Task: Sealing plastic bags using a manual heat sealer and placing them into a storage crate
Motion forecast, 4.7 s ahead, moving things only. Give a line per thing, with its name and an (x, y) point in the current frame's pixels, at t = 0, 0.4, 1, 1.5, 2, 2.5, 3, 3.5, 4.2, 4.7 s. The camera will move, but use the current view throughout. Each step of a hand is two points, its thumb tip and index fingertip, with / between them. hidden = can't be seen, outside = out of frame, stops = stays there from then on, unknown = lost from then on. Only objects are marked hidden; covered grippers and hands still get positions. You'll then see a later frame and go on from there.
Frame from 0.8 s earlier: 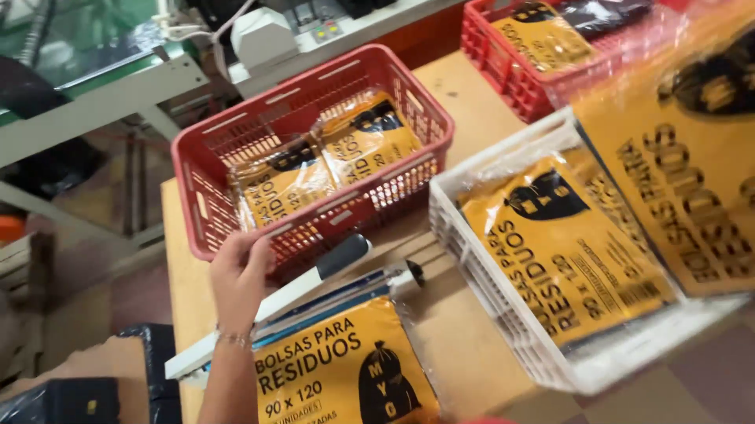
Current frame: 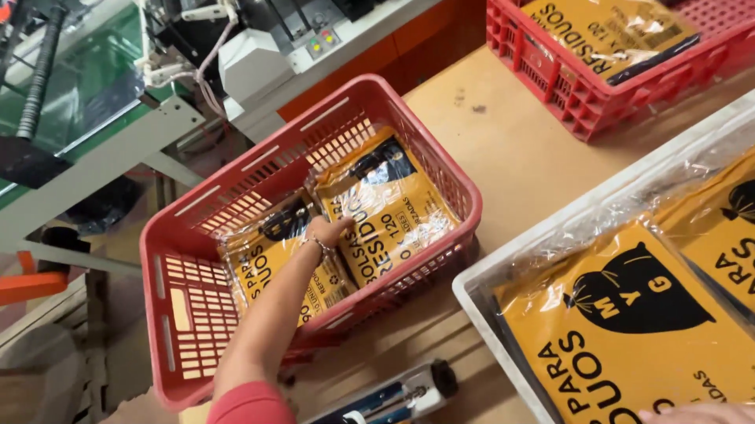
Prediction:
yellow pack of trash bags in clear wrap: (383, 210) (379, 194) hidden outside outside outside outside outside outside outside
yellow pack of trash bags in clear wrap: (631, 342) (628, 339) (647, 309) stops
white heat sealer with gray-handled lever: (372, 406) (372, 406) (372, 406) (372, 406) (372, 406) (372, 406) (372, 406) (372, 406) outside outside
left hand: (353, 215)/(333, 224) (339, 198)/(329, 193) outside outside outside outside outside outside outside outside
right hand: outside/(620, 386) (633, 410)/(625, 389) outside outside outside outside/(346, 422) (371, 409)/(371, 404) (352, 401)/(348, 403) outside/(285, 403) outside/(312, 419)

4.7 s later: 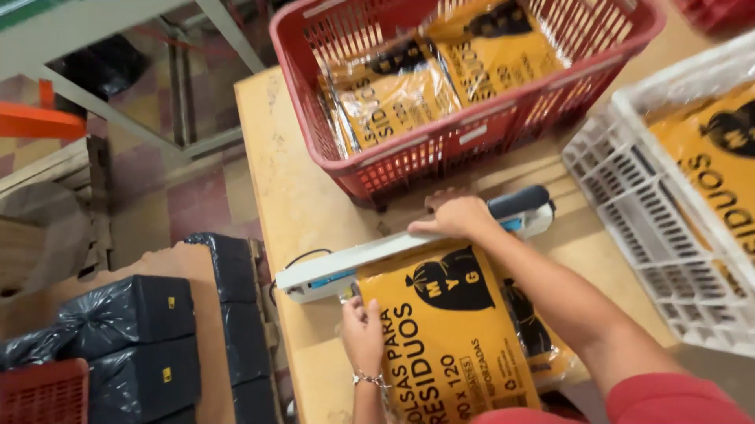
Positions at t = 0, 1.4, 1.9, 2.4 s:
yellow pack of trash bags in clear wrap: (446, 336) (446, 327) (446, 331) (462, 335)
white heat sealer with gray-handled lever: (413, 241) (422, 235) (423, 226) (427, 232)
left hand: (371, 301)/(367, 300) (396, 309)/(382, 298) (397, 298)/(381, 287) (418, 340)/(402, 315)
right hand: (406, 227)/(438, 224) (411, 224)/(439, 210) (422, 221)/(429, 211) (515, 330)/(507, 294)

